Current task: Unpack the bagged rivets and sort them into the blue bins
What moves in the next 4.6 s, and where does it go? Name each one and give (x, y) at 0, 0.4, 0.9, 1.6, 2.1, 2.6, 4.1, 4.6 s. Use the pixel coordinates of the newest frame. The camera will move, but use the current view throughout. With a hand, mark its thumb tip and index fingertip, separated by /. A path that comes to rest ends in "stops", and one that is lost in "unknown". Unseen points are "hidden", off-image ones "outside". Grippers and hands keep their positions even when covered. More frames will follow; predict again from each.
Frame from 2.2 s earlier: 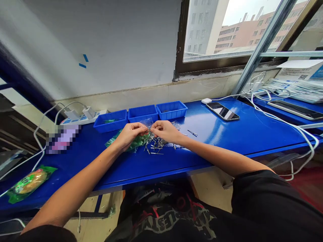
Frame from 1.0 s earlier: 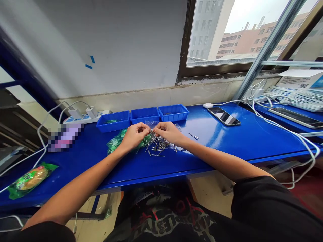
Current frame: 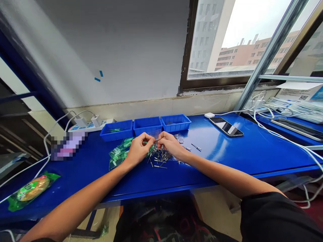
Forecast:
small clear plastic rivet bag: (156, 138) (158, 138) (157, 136) (157, 135) (158, 135) (158, 136) (174, 128) (169, 125)
left hand: (155, 139)/(154, 143) (156, 140)/(154, 143) (154, 139)/(152, 141) (155, 138)/(154, 136) (155, 139)/(154, 137) (156, 139)/(154, 138) (153, 144)/(154, 144) (153, 146)/(154, 146)
right hand: (160, 143)/(160, 140) (161, 144)/(160, 140) (161, 141)/(159, 139) (159, 136)/(162, 140) (158, 137)/(161, 141) (158, 137)/(160, 141) (180, 123)/(179, 124) (181, 134)/(176, 130)

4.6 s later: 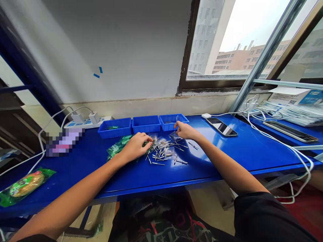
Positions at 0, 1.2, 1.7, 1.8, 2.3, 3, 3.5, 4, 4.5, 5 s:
small clear plastic rivet bag: (156, 142) (155, 137) (154, 138) (153, 138) (153, 132) (154, 134) (172, 122) stops
left hand: (152, 144)/(153, 144) (152, 139)/(150, 141) (151, 137)/(151, 139) (149, 136)/(150, 136) (150, 136)/(149, 134) (150, 139)/(151, 130) (153, 145)/(153, 142) (149, 146)/(152, 144) (144, 140)/(151, 134) (146, 143)/(148, 139)
right hand: (179, 133)/(174, 129) (171, 121)/(172, 122) (157, 136)/(154, 137) (157, 137)/(155, 139) (160, 134)/(154, 128) (160, 132)/(157, 130) (176, 118)/(175, 119) (155, 144)/(152, 143) (153, 146)/(153, 145) (155, 144)/(154, 145)

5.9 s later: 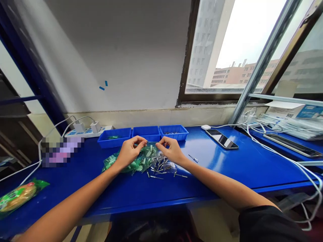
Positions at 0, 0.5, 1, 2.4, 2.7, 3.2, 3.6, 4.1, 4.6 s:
small green plastic rivet bag: (150, 151) (150, 153) (149, 148) (153, 143) (153, 146) (152, 149) stops
left hand: (147, 142)/(148, 145) (147, 143)/(147, 144) (147, 144)/(145, 139) (146, 143)/(148, 139) (150, 147)/(149, 145) (151, 146)/(150, 148) (153, 148)/(150, 149) (155, 151)/(153, 153) (155, 151)/(153, 153)
right hand: (157, 144)/(160, 149) (157, 145)/(159, 147) (157, 144)/(159, 145) (160, 142)/(159, 139) (159, 146)/(156, 141) (158, 148)/(156, 144) (158, 147)/(157, 144) (157, 149)/(156, 148) (157, 148)/(156, 147)

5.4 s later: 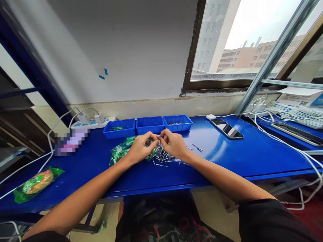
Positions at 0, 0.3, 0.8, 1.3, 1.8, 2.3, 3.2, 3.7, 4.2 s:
left hand: (159, 141)/(157, 143) (154, 136)/(153, 138) (153, 135)/(152, 137) (154, 136)/(153, 137) (153, 135)/(153, 136) (153, 135)/(152, 136) (154, 135)/(153, 137) (148, 130)/(146, 126) (154, 136)/(153, 134)
right hand: (161, 139)/(160, 137) (159, 141)/(160, 139) (157, 144)/(159, 143) (158, 143)/(159, 142) (158, 144)/(159, 143) (156, 144)/(158, 143) (157, 146)/(159, 144) (157, 139)/(163, 140) (159, 135)/(164, 136)

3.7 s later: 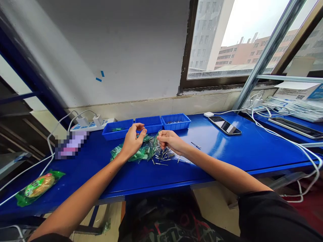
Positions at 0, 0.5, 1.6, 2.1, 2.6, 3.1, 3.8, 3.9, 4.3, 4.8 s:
small green plastic rivet bag: (152, 142) (156, 136) (151, 131) stops
left hand: (146, 130)/(144, 126) (152, 135)/(152, 133) (149, 132)/(146, 131) stops

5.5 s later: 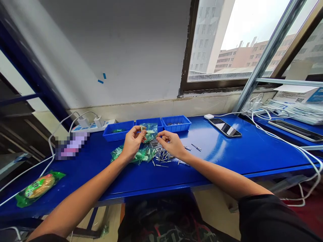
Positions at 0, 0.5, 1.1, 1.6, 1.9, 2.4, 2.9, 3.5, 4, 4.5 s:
small green plastic rivet bag: (149, 132) (151, 132) (155, 135) (155, 139) (154, 140) (154, 140) (154, 139) (155, 137) (155, 135) (155, 133)
left hand: (147, 131)/(145, 130) (150, 133)/(148, 131) (153, 136)/(152, 134) (154, 139)/(153, 139) (155, 140)/(155, 139) (157, 144)/(157, 146) (154, 139)/(153, 141) (157, 141)/(156, 142) (155, 138)/(155, 138) (157, 139)/(155, 142)

